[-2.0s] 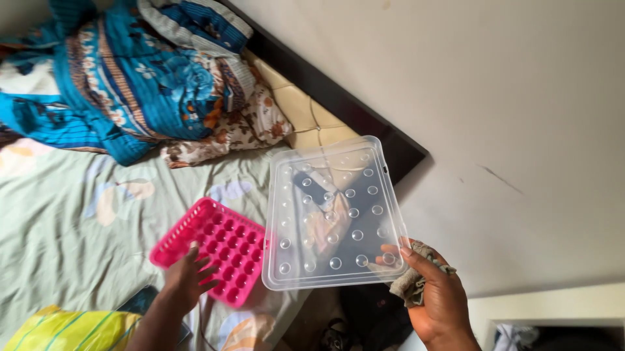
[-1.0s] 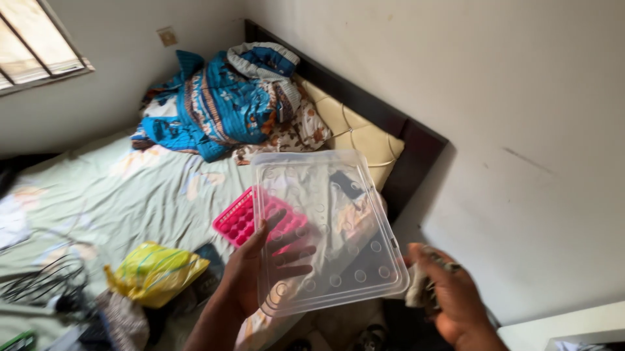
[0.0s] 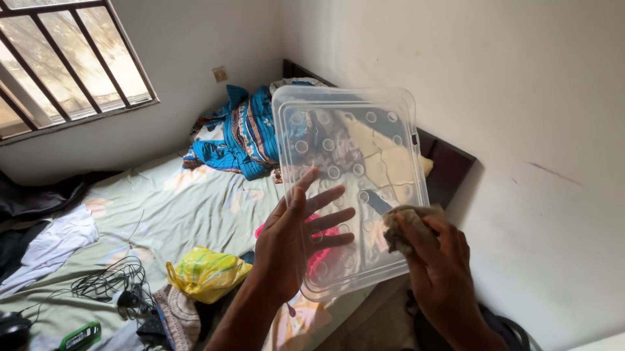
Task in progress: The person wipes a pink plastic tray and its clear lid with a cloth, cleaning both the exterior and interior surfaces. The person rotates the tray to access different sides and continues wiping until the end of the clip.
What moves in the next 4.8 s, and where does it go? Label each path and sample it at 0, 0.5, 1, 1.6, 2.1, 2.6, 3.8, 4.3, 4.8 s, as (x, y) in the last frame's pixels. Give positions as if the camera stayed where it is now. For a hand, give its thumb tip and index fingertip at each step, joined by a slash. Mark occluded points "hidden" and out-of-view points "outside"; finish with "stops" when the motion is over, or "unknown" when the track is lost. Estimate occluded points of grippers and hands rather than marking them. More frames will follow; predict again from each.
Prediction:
clear plastic lid: (350, 187) (319, 196) (300, 212) (319, 219) (331, 231) (328, 230) (323, 215) (318, 221) (329, 245)
grey-green cloth: (408, 226) (357, 173) (355, 186) (268, 241) (408, 190) (373, 163) (282, 211) (383, 208) (409, 187)
left hand: (297, 187)/(317, 168) (266, 192)/(293, 168) (254, 221)/(269, 182) (270, 218)/(290, 202) (302, 253)/(310, 203) (308, 250)/(321, 203) (268, 216)/(296, 198) (279, 244)/(284, 190) (296, 272)/(326, 218)
right hand: (407, 247)/(402, 213) (359, 182)/(360, 160) (359, 201)/(353, 177) (276, 256)/(253, 229) (402, 188)/(409, 175) (367, 159)/(385, 152) (287, 238)/(268, 221) (373, 224)/(374, 200) (409, 164)/(417, 169)

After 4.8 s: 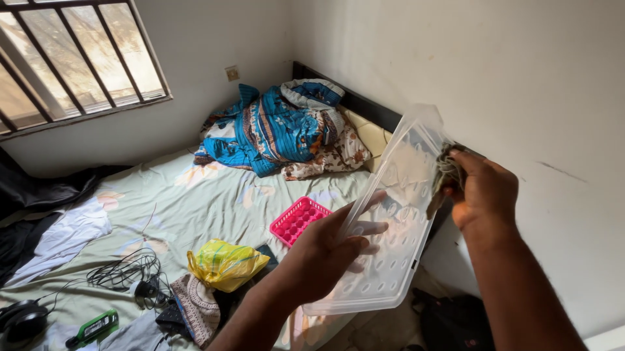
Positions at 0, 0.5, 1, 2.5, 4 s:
clear plastic lid: (386, 219) (385, 224) (384, 202) (365, 217) (377, 240)
grey-green cloth: (447, 174) (401, 146) (340, 200) (451, 164) (409, 179)
left hand: (356, 243)/(380, 197) (361, 239)/(373, 197) (318, 175)/(350, 177) (328, 208)/(341, 183) (345, 235)/(356, 211)
right hand: (448, 153)/(455, 157) (399, 125)/(407, 120) (334, 208)/(326, 190) (465, 182)/(441, 173) (408, 191)/(413, 169)

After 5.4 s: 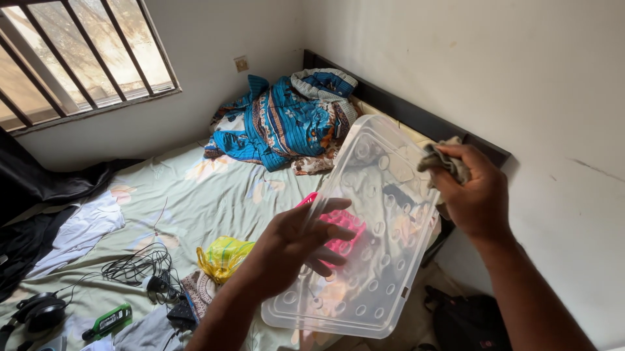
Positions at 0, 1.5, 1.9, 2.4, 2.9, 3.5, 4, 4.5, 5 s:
clear plastic lid: (359, 229) (351, 172) (388, 188) (381, 250) (361, 280) (366, 265) (356, 250) (355, 228) (332, 204)
grey-green cloth: (444, 163) (436, 252) (527, 223) (465, 214) (437, 222) (447, 200) (441, 189) (484, 188) (430, 249)
left hand: (329, 228)/(346, 205) (320, 197)/(316, 167) (327, 225)/(305, 216) (378, 242)/(348, 188) (372, 242)/(360, 251) (359, 228)/(355, 237) (334, 211)/(337, 216) (312, 186)/(311, 193) (281, 173)/(284, 183)
right hand: (432, 169)/(437, 150) (433, 240)/(439, 244) (512, 217)/(537, 216) (456, 226)/(469, 200) (422, 230)/(429, 207) (434, 204)/(447, 179) (422, 198)/(431, 172) (480, 178)/(486, 170) (412, 248)/(413, 235)

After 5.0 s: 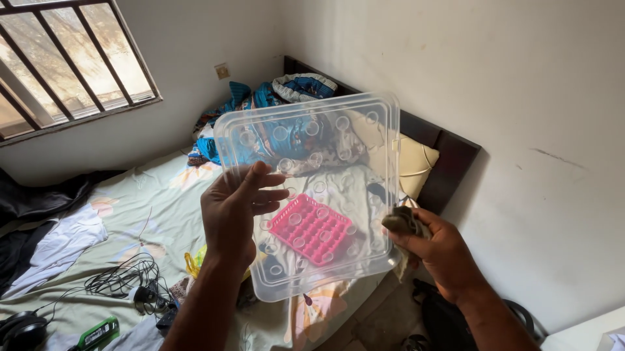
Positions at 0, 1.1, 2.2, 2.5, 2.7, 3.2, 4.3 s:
clear plastic lid: (312, 193) (332, 230) (361, 233) (362, 194) (355, 206) (353, 190) (349, 189)
grey-green cloth: (405, 231) (441, 210) (393, 142) (309, 204) (345, 171) (407, 126) (426, 198)
left hand: (262, 165)/(266, 175) (290, 247)/(302, 198) (328, 256)/(345, 198) (323, 238)/(336, 199) (314, 244)/(337, 197) (300, 239)/(331, 189) (303, 239)/(312, 182)
right hand: (389, 232)/(390, 219) (434, 216)/(439, 190) (392, 154)/(385, 127) (328, 221)/(311, 190) (348, 184)/(327, 166) (409, 131)/(388, 104) (427, 198)/(429, 193)

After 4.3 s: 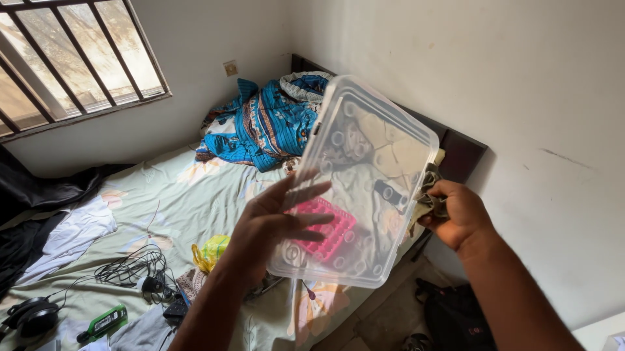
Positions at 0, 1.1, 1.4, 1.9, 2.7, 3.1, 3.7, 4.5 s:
clear plastic lid: (353, 183) (319, 185) (335, 200) (391, 224) (442, 214) (431, 187) (396, 170) (372, 164)
pink plastic egg tray: (315, 228) (315, 228) (315, 228) (315, 228) (315, 228) (315, 228) (313, 213) (304, 240)
grey-green cloth: (430, 195) (351, 232) (333, 258) (452, 252) (509, 235) (491, 205) (432, 185) (405, 176)
left hand: (308, 228)/(318, 175) (300, 215)/(283, 183) (308, 223)/(302, 197) (353, 234)/(353, 210) (401, 234)/(397, 224) (396, 187)/(397, 191) (350, 210)/(350, 213) (308, 235)/(301, 245)
right hand: (430, 194)/(433, 190) (363, 244)/(346, 218) (352, 273)/(326, 242) (449, 241)/(442, 238) (494, 232)/(492, 220) (477, 199)/(478, 195) (422, 185)/(425, 182) (395, 178)/(401, 171)

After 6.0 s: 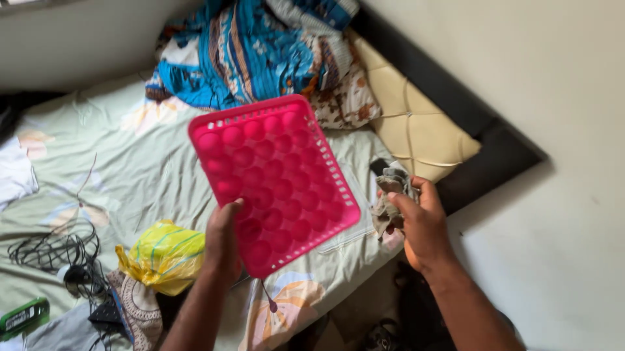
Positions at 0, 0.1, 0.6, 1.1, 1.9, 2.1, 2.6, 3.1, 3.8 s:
pink plastic egg tray: (273, 183) (294, 194) (380, 300) outside outside outside outside outside outside
grey-green cloth: (393, 195) (418, 207) outside outside hidden hidden hidden hidden hidden
left hand: (245, 201)/(245, 196) (262, 209)/(263, 201) outside outside outside unknown
right hand: (391, 193)/(401, 181) (418, 204)/(426, 190) outside outside unknown

